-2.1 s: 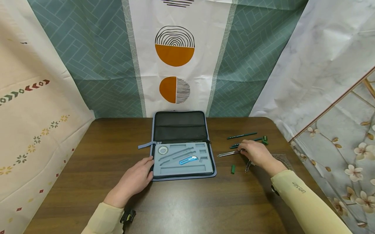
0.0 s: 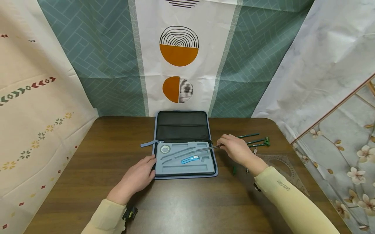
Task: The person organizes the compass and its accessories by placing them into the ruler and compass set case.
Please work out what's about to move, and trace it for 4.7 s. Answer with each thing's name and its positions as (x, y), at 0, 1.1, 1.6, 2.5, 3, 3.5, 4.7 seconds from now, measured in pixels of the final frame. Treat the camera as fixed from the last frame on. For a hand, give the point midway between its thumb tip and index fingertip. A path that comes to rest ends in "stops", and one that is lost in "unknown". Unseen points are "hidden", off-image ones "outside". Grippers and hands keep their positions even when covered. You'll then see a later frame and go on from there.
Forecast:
silver metal compass: (209, 148) (184, 152) (178, 153) stops
right hand: (218, 147) (194, 149) (187, 150) (184, 151) (184, 151) (184, 151) (187, 151)

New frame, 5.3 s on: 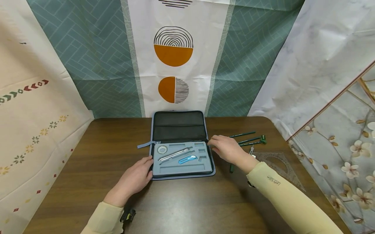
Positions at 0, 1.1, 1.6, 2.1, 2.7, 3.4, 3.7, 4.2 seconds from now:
slim silver divider compass: (251, 151) (251, 151) (248, 159) (247, 158) (246, 157) (244, 155) (244, 156) (240, 153)
right hand: (209, 148) (245, 150) (249, 152) (249, 154) (250, 154) (251, 155) (252, 155) (251, 151)

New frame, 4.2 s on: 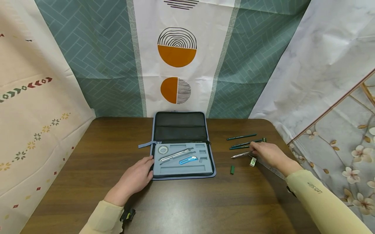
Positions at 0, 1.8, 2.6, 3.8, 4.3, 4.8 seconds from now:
slim silver divider compass: (243, 155) (222, 147) (214, 145) (186, 153) (179, 156) (176, 158)
right hand: (252, 153) (229, 147) (217, 147) (192, 152) (184, 155) (181, 156)

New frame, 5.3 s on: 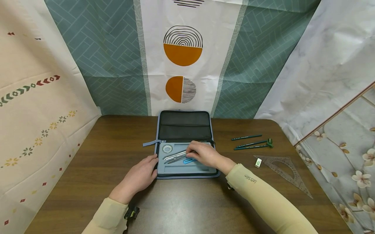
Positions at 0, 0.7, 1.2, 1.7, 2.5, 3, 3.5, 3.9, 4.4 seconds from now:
right hand: (185, 156) (185, 156) (183, 157) (184, 156) (184, 158) (185, 158) (193, 154) (208, 151) (225, 155)

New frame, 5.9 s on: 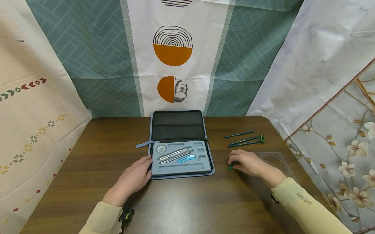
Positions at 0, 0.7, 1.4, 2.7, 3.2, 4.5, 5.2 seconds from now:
small green lead case: (230, 167) (228, 165) (220, 160) (190, 148) (182, 144) (179, 145) (179, 145)
right hand: (230, 168) (228, 167) (219, 160) (191, 149) (184, 145) (180, 146) (179, 147)

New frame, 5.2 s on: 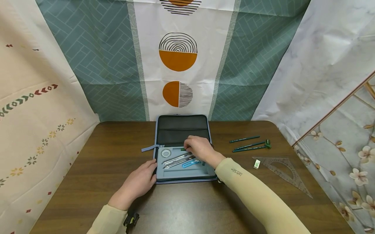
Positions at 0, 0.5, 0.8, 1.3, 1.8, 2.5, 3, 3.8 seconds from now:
right hand: (184, 150) (184, 151) (184, 152) (184, 153) (186, 150) (225, 145) (247, 148) (249, 151)

